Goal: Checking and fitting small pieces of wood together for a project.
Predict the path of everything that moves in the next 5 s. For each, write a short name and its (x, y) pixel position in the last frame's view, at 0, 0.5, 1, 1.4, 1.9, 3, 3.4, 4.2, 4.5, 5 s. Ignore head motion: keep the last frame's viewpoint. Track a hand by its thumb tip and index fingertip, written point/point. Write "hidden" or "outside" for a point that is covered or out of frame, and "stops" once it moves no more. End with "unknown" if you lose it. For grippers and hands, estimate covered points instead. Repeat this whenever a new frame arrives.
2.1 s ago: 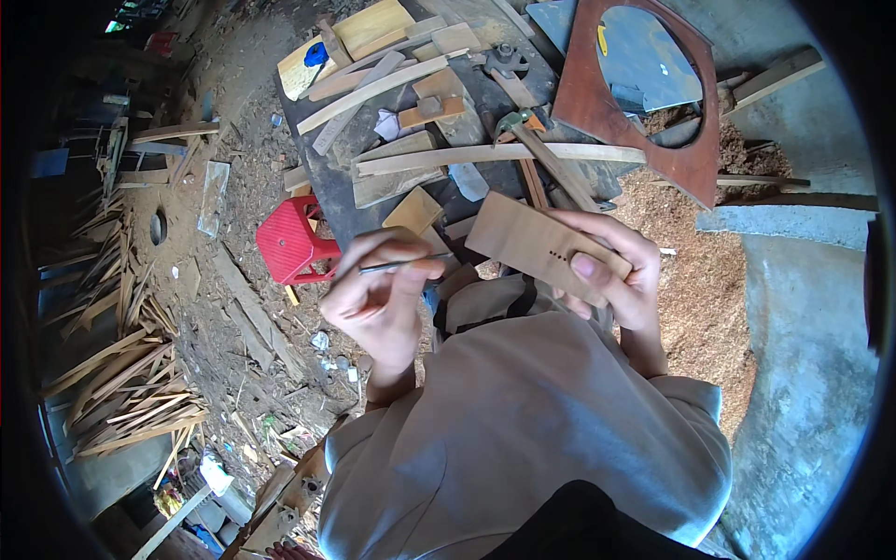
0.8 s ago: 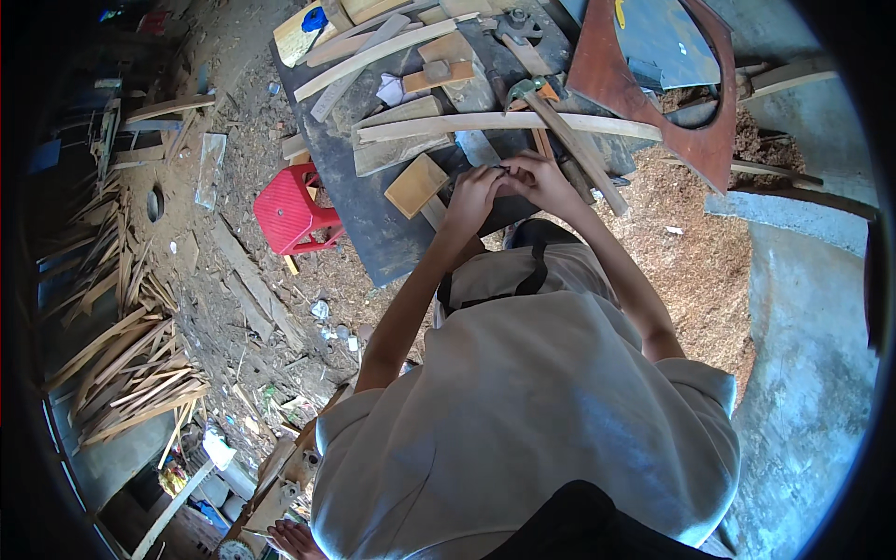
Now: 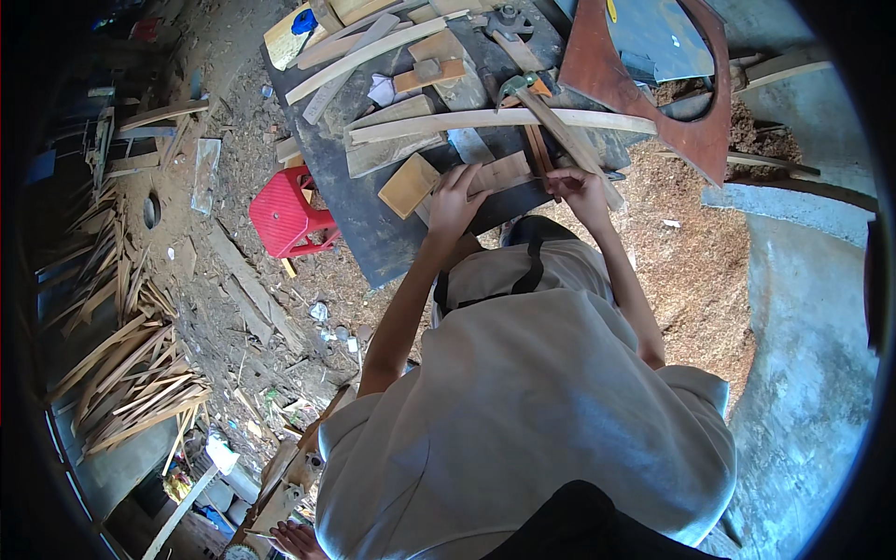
small wooden plate with a row of holes: (498, 175) (488, 166) (495, 172) (501, 176) (498, 191) (485, 188) (485, 187) (492, 187) (497, 184) (501, 181)
thin metal nail punch: (550, 178) (541, 183) (532, 181) (523, 175) (514, 185) (496, 178) (493, 178) (488, 177) (488, 176) (494, 184)
left hand: (490, 193)/(479, 166) (488, 187)/(471, 163) (493, 196)/(476, 169) (499, 201)/(483, 170) (505, 211)/(488, 179) (489, 202)/(477, 175) (490, 203)/(482, 175) (496, 188)/(488, 180) stops
right hand: (555, 187)/(548, 177) (551, 189)/(544, 180) (546, 189)/(541, 178) (539, 185)/(534, 172) (522, 198)/(520, 184) (502, 183)/(500, 177) (502, 182)/(500, 179) (496, 185)/(493, 182) (501, 184)/(498, 174) (545, 133)/(558, 107)

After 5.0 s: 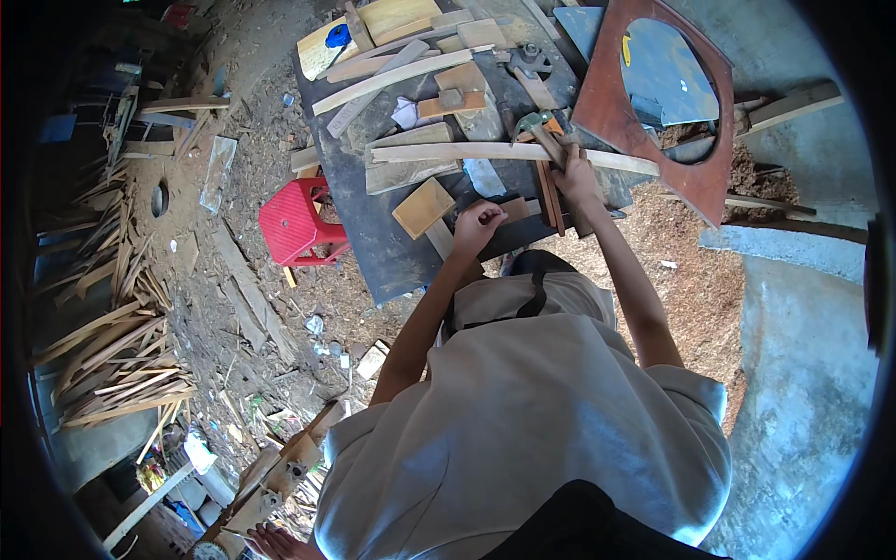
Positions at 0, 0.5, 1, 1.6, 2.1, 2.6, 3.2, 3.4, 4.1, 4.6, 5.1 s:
small wooden plate with a row of holes: (510, 213) (513, 212) (509, 215) (511, 214) (511, 214) (491, 219) (493, 220) (493, 220) (509, 207) (536, 231) (534, 232)
thin metal nail punch: (503, 214) (505, 214) (503, 215) (504, 215) (502, 214) (486, 216) (487, 219) (487, 218) (486, 206) (512, 223) (508, 226)
claw hammer with wooden handle: (564, 162) (564, 184) (548, 231) (553, 227) (557, 187) (552, 167) (554, 172) (554, 172) (559, 182) stops
left hand: (506, 216)/(500, 211) (508, 216)/(502, 212) (506, 218)/(501, 211) (507, 217)/(501, 212) (502, 216)/(497, 211) (487, 219)/(485, 215) (490, 220)/(487, 217) (488, 220)/(486, 217) (477, 206)/(480, 204) (513, 228)/(509, 217) (506, 233)/(505, 219)
right hand: (555, 170)/(568, 146) (563, 200)/(568, 190) (554, 248)/(558, 243) (551, 245)/(556, 238) (559, 208)/(562, 197) (545, 172)/(561, 155) (543, 200)/(558, 168) (551, 196)/(571, 165) (516, 226)/(512, 222) (551, 259)/(539, 236) (547, 264)/(537, 236)

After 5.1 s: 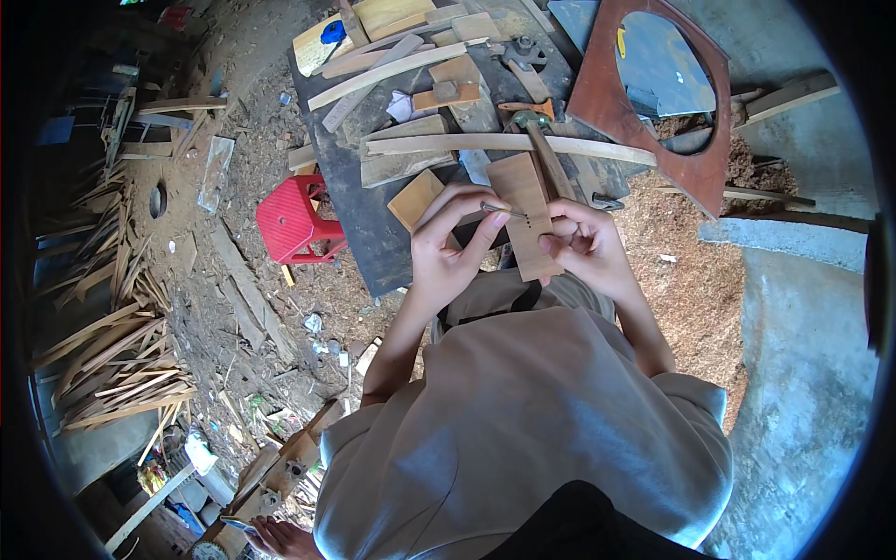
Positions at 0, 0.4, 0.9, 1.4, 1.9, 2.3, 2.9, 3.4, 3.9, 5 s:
small wooden plate with a row of holes: (528, 216) (524, 211) (495, 214) (494, 207) (498, 206) (500, 205) stops
thin metal nail punch: (501, 210) (506, 210) (481, 200) (484, 203) (490, 203) (489, 206) (494, 205) stops
claw hammer with wooden handle: (553, 168) (553, 168) (553, 168) (553, 168) (553, 168) (553, 168) (553, 165) (541, 222) (545, 220) (551, 145)
left hand: (499, 217)/(498, 203) (507, 219)/(501, 205) (481, 206)/(478, 198) (484, 204)/(480, 198) (491, 208)/(488, 204) (490, 208)/(487, 204) (495, 207)/(491, 203) stops
right hand: (542, 249)/(531, 220) (541, 238)/(527, 219) (496, 207)/(486, 199) (504, 224)/(500, 201) (507, 220)/(497, 196) (529, 192)/(533, 166) (547, 174)/(561, 154) (542, 235)/(551, 226) (542, 234)/(552, 223) (544, 149)/(557, 133)

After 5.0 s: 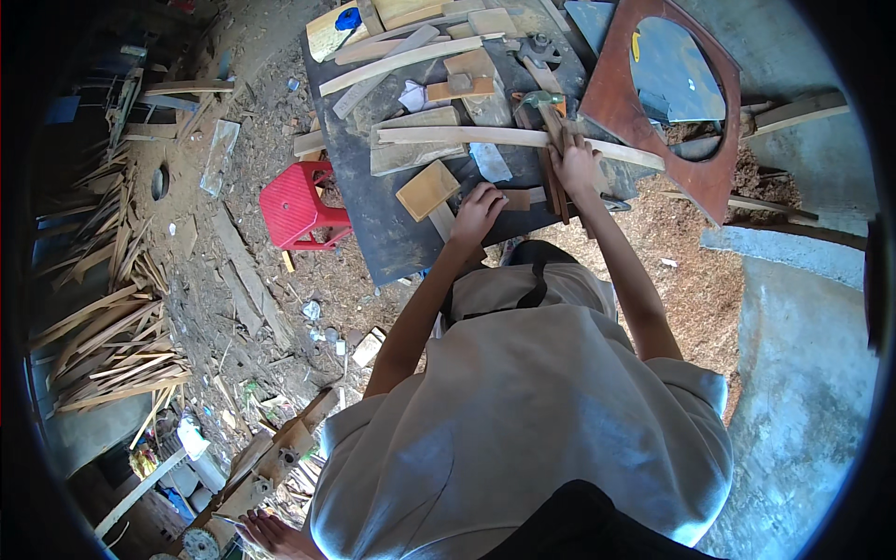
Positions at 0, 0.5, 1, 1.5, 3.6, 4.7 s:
small wooden plate with a row of holes: (512, 200) (505, 203) (494, 203) (498, 203) stops
thin metal nail punch: (504, 197) (497, 201) (477, 197) (489, 198) stops
claw hammer with wooden handle: (560, 143) (561, 161) (561, 161) (561, 161) (548, 223) (558, 135)
left hand: (506, 202)/(501, 198) (498, 203)/(495, 199) (478, 196)/(479, 195) (490, 199)/(487, 195) stops
right hand: (553, 147)/(566, 131) (516, 220)/(514, 192) (516, 218)/(512, 194) (517, 217)/(513, 194) (554, 246)/(554, 236) (539, 173)/(553, 147)

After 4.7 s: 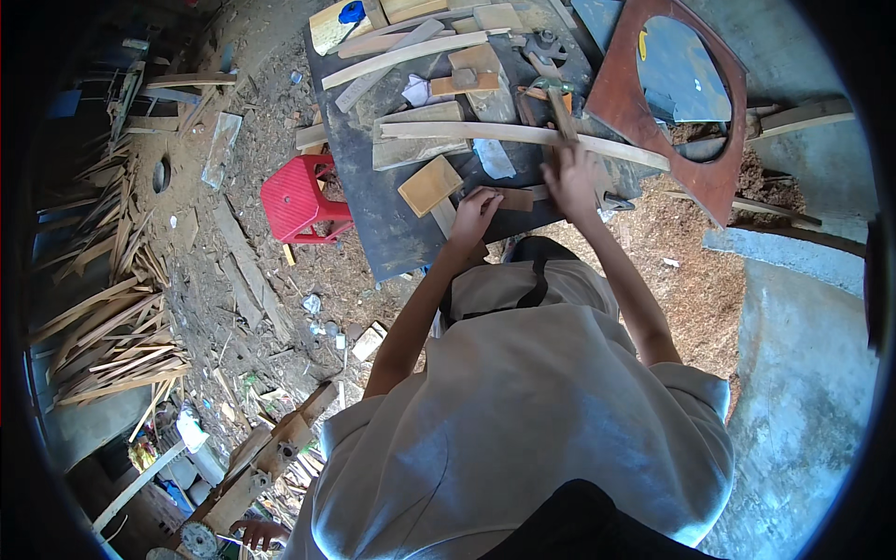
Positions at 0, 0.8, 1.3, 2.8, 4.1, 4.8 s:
right hand: (547, 170)/(562, 145) (520, 214)/(516, 192) (520, 213)/(516, 190) (518, 214)/(515, 192) (516, 210)/(515, 190) (518, 205)/(514, 199)

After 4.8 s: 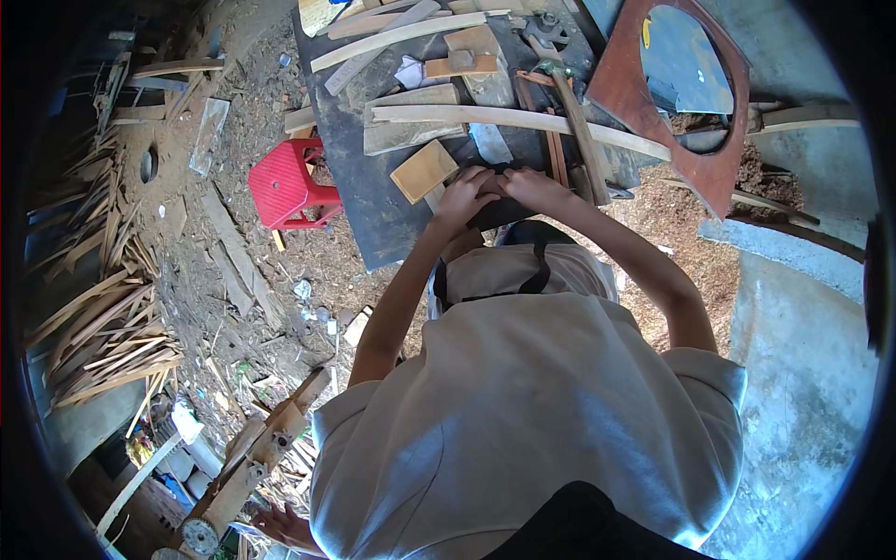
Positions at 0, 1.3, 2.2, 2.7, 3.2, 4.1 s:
small wooden plate with a row of holes: (491, 185) (483, 190) (548, 175) (524, 193) (532, 173) (528, 142)
wooden block jig with arm and crosspiece: (427, 176) (427, 176) (427, 176) (427, 176) (427, 176) (388, 183)
left hand: (496, 199)/(493, 173) (488, 196)/(490, 172) (536, 197)/(526, 155) (501, 178)/(501, 175) (453, 143)/(412, 117) (401, 192)/(351, 185)
right hand: (514, 191)/(509, 185) (491, 189)/(498, 190) (616, 187)/(596, 174) (567, 187)/(559, 179) (573, 177)/(564, 182) (539, 157)/(537, 157)

